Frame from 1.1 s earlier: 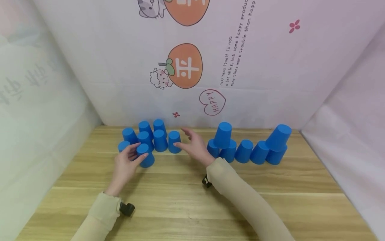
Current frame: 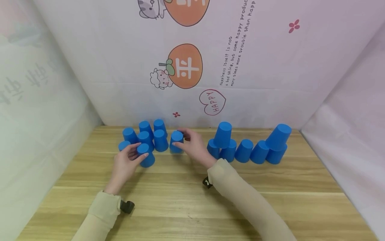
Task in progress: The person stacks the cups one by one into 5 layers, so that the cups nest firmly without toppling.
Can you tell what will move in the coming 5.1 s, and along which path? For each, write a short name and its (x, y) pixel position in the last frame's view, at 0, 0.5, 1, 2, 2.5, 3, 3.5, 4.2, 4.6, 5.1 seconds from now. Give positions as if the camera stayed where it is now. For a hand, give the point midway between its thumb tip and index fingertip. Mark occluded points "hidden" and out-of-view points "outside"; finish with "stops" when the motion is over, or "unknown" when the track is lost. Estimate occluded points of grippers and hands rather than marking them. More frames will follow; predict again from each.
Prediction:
blue plastic cup: (176, 142) (181, 151) (197, 158) (255, 143) (271, 127) (263, 131) (260, 135) stops
blue plastic cup: (146, 155) (146, 155) (146, 155) (146, 155) (146, 155) (146, 155) (154, 144) (204, 111) (231, 107) (241, 127)
left hand: (147, 149) (147, 149) (147, 149) (147, 149) (147, 149) (147, 149) (155, 139) (204, 107) (231, 103) (247, 121)
right hand: (179, 136) (184, 148) (201, 155) (266, 137) (284, 120) (272, 123) (268, 127) stops

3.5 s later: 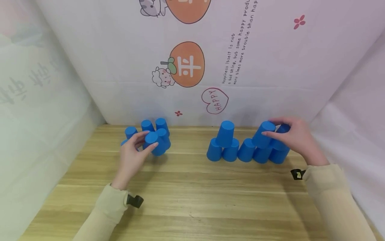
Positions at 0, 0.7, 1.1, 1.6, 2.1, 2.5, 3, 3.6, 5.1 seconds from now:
blue plastic cup: (155, 143) (206, 110) (233, 106) (243, 126) (244, 134) stops
left hand: (156, 138) (206, 106) (233, 102) (249, 120) (252, 126) (251, 123) (233, 115) (190, 135) (132, 145)
right hand: (271, 127) (271, 127) (271, 127) (271, 127) (271, 127) (270, 127) (272, 122) (238, 140) (176, 144)

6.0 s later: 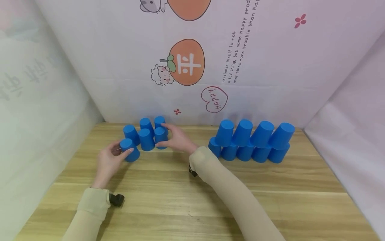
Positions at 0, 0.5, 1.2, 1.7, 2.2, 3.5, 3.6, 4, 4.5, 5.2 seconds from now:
blue plastic cup: (161, 138) (161, 138) (163, 143) (172, 143) (198, 138) (284, 116) stops
blue plastic cup: (130, 150) (130, 150) (130, 150) (130, 150) (130, 150) (130, 150) (130, 147) (163, 125) (226, 105) (240, 111)
left hand: (131, 144) (131, 144) (131, 144) (130, 145) (131, 145) (130, 143) (131, 139) (163, 119) (230, 98) (246, 101)
right hand: (162, 134) (162, 133) (164, 137) (171, 139) (202, 132) (292, 105) (293, 105) (292, 107) (290, 109) (289, 111)

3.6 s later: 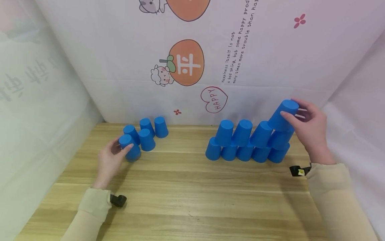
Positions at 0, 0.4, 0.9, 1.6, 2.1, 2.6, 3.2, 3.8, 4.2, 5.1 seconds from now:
blue plastic cup: (130, 147) (162, 125) (225, 106) (240, 111) stops
left hand: (131, 140) (163, 120) (229, 98) (245, 101) (243, 104) (217, 99) (182, 122) (142, 122) (132, 120) (135, 127)
right hand: (292, 105) (292, 107) (290, 109) (288, 111) (290, 110) (310, 102) (247, 128) (185, 133) (166, 118) (161, 124)

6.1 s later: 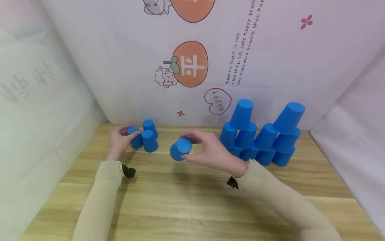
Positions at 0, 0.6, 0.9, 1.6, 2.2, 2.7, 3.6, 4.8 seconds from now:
blue plastic cup: (180, 149) (241, 130) (273, 108) (265, 113) (265, 116) stops
blue plastic cup: (135, 137) (135, 137) (135, 137) (135, 137) (135, 137) (136, 138) (150, 104) (262, 86)
right hand: (185, 146) (255, 123) (286, 101) (275, 102) (274, 106) stops

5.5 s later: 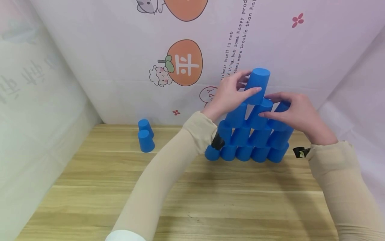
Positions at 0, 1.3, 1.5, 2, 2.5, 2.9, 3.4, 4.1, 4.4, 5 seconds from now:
blue plastic cup: (145, 126) (145, 126) (145, 126) (145, 126) (146, 126) (146, 134) (144, 133) (145, 134) (144, 133) (145, 137)
blue plastic cup: (146, 141) (146, 141) (146, 141) (146, 141) (149, 142) (153, 148) (154, 148) (154, 146) (154, 145) (187, 138)
left hand: (260, 79) (160, 103) (148, 113) (142, 122) (149, 125) (149, 132) stops
right hand: (268, 105) (234, 129) (210, 141) (178, 155) (175, 148) (165, 146) (157, 144) (156, 142) (157, 142) (192, 135)

